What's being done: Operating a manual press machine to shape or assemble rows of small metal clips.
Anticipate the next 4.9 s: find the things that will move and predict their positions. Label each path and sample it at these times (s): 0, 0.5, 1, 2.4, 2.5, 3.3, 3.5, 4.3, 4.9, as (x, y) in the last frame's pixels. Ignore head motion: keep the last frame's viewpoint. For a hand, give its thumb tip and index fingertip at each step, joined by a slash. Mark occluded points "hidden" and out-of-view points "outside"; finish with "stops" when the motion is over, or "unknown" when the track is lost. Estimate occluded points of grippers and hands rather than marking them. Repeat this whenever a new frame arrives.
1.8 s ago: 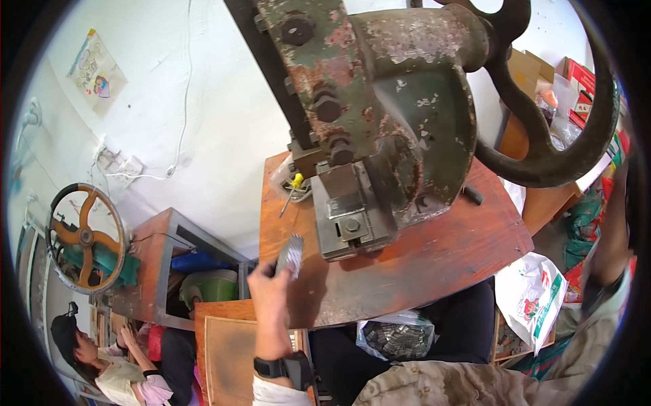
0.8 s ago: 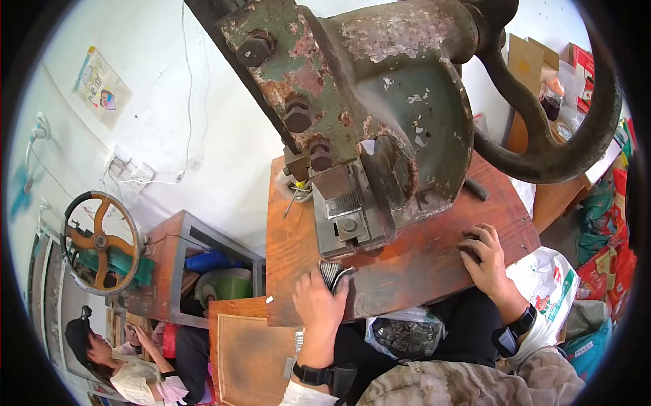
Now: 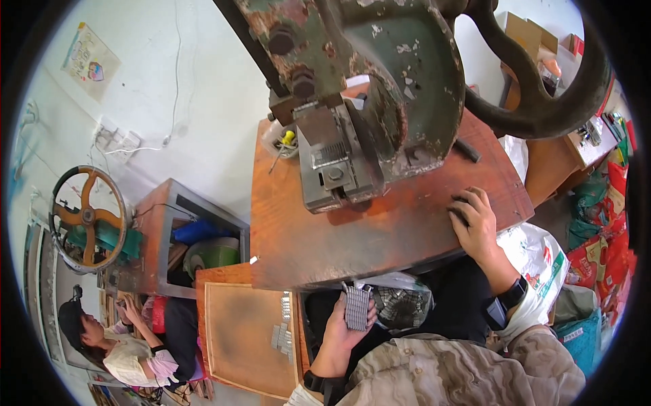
stack of curved metal clip strips: (356, 308) (362, 318) (374, 318) hidden hidden hidden hidden hidden hidden
bunch of metal clip strips: (283, 333) (283, 333) (283, 333) (288, 336) (288, 337) (269, 347) (269, 350) (266, 342) (262, 346)
left hand: (339, 292)/(366, 292) (344, 301)/(377, 304) (358, 306)/(382, 302) (285, 337)/(280, 333) (284, 337)/(280, 333) (306, 356)/(302, 353) (305, 356)/(297, 353) (301, 347)/(293, 344) (304, 349)/(294, 345)
right hand: (455, 214)/(455, 205) (456, 216)/(456, 208) (455, 216)/(455, 207) (469, 206)/(467, 199) (469, 205)/(467, 199) (302, 333)/(300, 332) (299, 339)/(301, 338) (294, 335)/(294, 333) (299, 307)/(300, 307)

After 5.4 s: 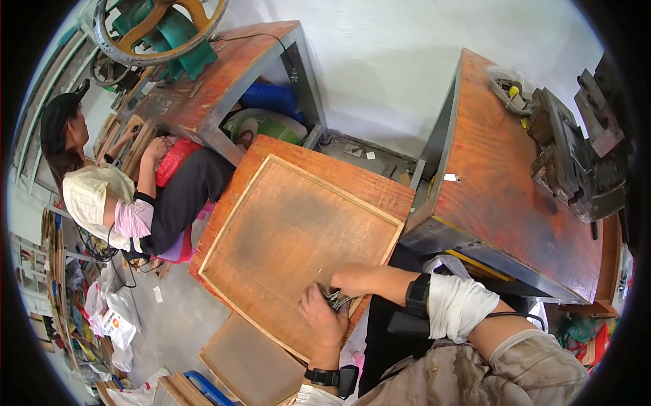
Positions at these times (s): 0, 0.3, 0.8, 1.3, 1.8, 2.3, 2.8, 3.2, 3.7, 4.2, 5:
bunch of metal clip strips: (336, 298) (350, 287) (465, 232) (526, 225) (531, 220) (526, 220) (522, 219) (523, 220) (518, 222) (537, 156) (546, 145)
left hand: (343, 300)/(322, 286) (346, 297)/(338, 289) (462, 250)/(457, 225) (520, 234)/(528, 211) (523, 232)/(527, 204) (516, 233)/(530, 200) (513, 233)/(526, 200) (512, 232)/(526, 198) (512, 234)/(519, 203) (543, 166)/(532, 149) (544, 139)/(546, 124)
right hand: (345, 293)/(338, 289) (356, 279)/(347, 272) (529, 273)/(539, 252) (539, 249)/(553, 219) (537, 237)/(546, 210) (529, 235)/(540, 215) (527, 237)/(537, 213) (526, 233)/(536, 199) (519, 232)/(524, 208) (524, 245)/(532, 224) (550, 239)/(557, 224)

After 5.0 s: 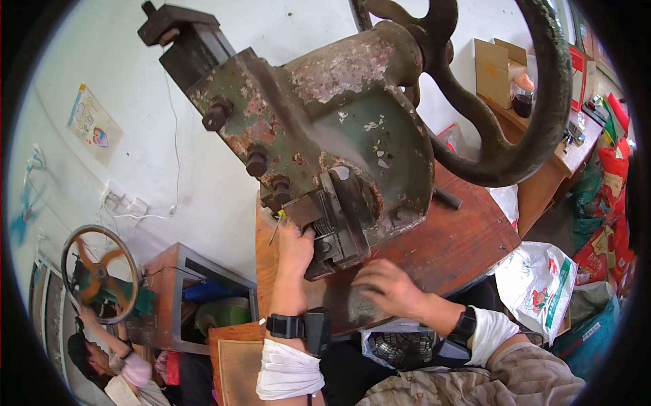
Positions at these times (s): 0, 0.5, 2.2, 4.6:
bunch of metal clip strips: (319, 227) (326, 224) (329, 224) (287, 286)
large dark cast-iron press handwheel: (463, 66) (463, 66) (475, 54) hidden
left hand: (311, 228)/(307, 213) (313, 225)/(308, 206) (320, 231)/(319, 222) (293, 295)/(285, 284)
right hand: (362, 295)/(355, 283) (339, 229)/(340, 204) outside unknown

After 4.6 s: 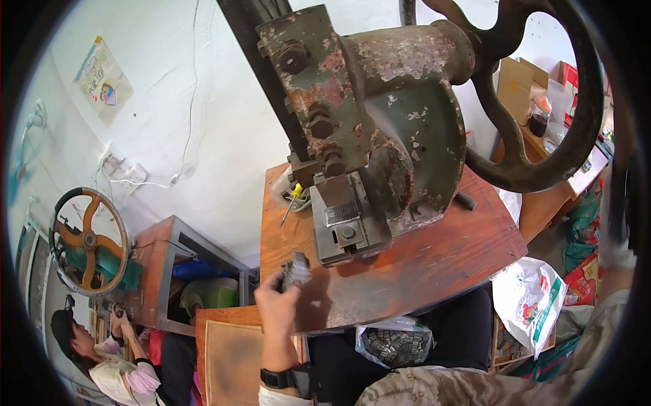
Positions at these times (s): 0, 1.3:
bunch of metal clip strips: (295, 272) (363, 293)
left hand: (301, 281)/(292, 270) (365, 304)/(347, 280)

